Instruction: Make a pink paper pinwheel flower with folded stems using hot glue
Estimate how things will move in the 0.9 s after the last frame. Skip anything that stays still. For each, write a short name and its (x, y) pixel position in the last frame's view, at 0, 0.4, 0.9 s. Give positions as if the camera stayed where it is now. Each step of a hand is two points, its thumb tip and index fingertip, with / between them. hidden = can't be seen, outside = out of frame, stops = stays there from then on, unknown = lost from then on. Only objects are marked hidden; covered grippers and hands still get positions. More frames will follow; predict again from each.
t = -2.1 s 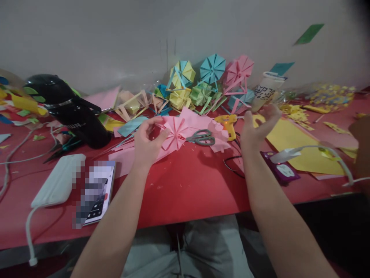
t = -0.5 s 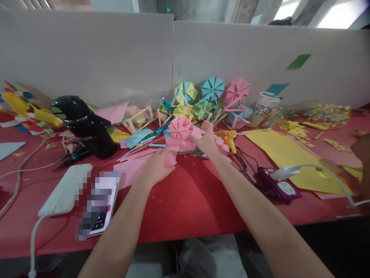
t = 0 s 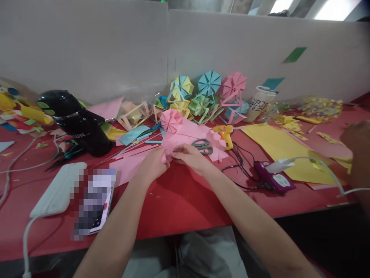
narrow pink paper sheet: (139, 162) (138, 171) (163, 174)
left hand: (166, 162)/(170, 154) (169, 162)/(170, 146) (177, 164)/(175, 139)
right hand: (171, 155)/(174, 151) (164, 157)/(168, 154) (184, 152)/(181, 143)

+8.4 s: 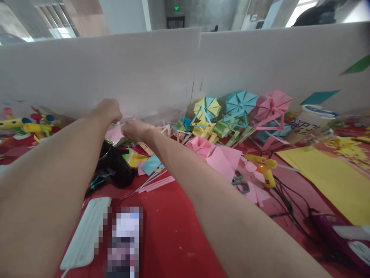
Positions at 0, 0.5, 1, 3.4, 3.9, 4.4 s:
large pink paper sheet: (116, 133) (126, 129) (218, 123) (215, 235) (219, 258) (221, 269)
left hand: (114, 123)/(115, 117) (119, 125)/(120, 120) (169, 134)/(163, 132) (222, 218)/(209, 195) (208, 208)/(194, 190) (211, 215)/(200, 197)
right hand: (128, 133)/(128, 138) (144, 121)/(144, 126) (292, 131)/(269, 135) unknown

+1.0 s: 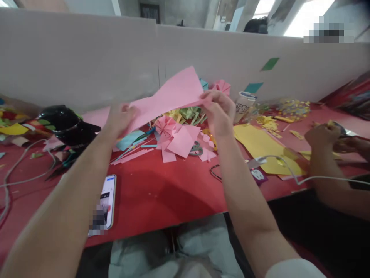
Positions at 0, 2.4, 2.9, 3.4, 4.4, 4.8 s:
large pink paper sheet: (169, 97) (175, 183) (178, 197) (179, 203) stops
left hand: (136, 110)/(132, 111) (177, 167)/(171, 157) (169, 164)/(160, 155) (170, 167)/(164, 158) (169, 163)/(163, 159) (169, 162)/(163, 159)

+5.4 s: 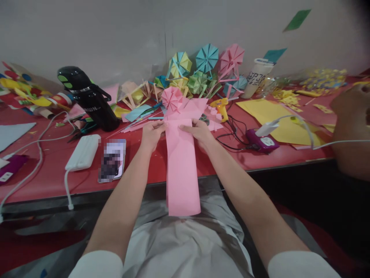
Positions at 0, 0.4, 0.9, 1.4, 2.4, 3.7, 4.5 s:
large pink paper sheet: (182, 165) (182, 166) (177, 169) (177, 168) (180, 156) (165, 133) (164, 134)
left hand: (172, 123)/(167, 124) (171, 125)/(166, 125) (166, 126)/(163, 125) (165, 124)/(163, 124) (158, 121)/(155, 120) (133, 118)/(130, 117) (133, 117)/(130, 115)
right hand: (178, 127)/(182, 124) (178, 127)/(182, 124) (183, 120)/(186, 124) (184, 118)/(186, 123) (178, 124)/(183, 131) (179, 134)/(179, 133) (179, 141)/(178, 135)

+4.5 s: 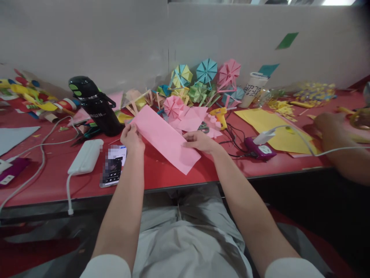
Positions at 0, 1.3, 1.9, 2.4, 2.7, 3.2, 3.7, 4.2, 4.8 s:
large pink paper sheet: (166, 140) (172, 133) (185, 148) (183, 150) (180, 152) (178, 148) (180, 145) (180, 148) (186, 142)
left hand: (136, 123)/(134, 121) (140, 126)/(137, 123) (158, 136)/(155, 134) (162, 139)/(162, 139) (161, 140)/(162, 137) (158, 138)/(161, 138) (170, 135)/(172, 131) (187, 134)/(188, 135) (160, 138)/(161, 140)
right hand: (180, 147)/(180, 141) (202, 138)/(207, 144) (211, 138)/(210, 138) (177, 138)/(174, 139) (163, 138)/(163, 141) (202, 140)/(198, 143) (207, 132)/(203, 133) (206, 128)/(204, 130) (217, 125)/(215, 126)

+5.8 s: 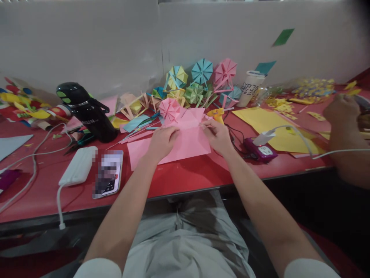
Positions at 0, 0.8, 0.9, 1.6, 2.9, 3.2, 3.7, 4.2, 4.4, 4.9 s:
large pink paper sheet: (176, 148) (170, 128) (173, 123) (184, 158) (172, 171) stops
left hand: (178, 133)/(180, 132) (163, 114)/(166, 116) (163, 109)/(166, 111) (176, 121)/(178, 127) (165, 143)/(168, 137) (165, 143)/(166, 134) (164, 143)/(167, 135) (164, 142)/(165, 135) (162, 142)/(166, 139) (161, 142)/(165, 139)
right hand: (201, 126)/(199, 128) (192, 133)/(189, 133) (186, 132)/(185, 136) (183, 127)/(186, 135) (183, 140)/(193, 147) (187, 138)/(191, 142) (186, 142)/(187, 143) (183, 140)/(189, 146) (184, 141)/(193, 145) (183, 144)/(195, 146)

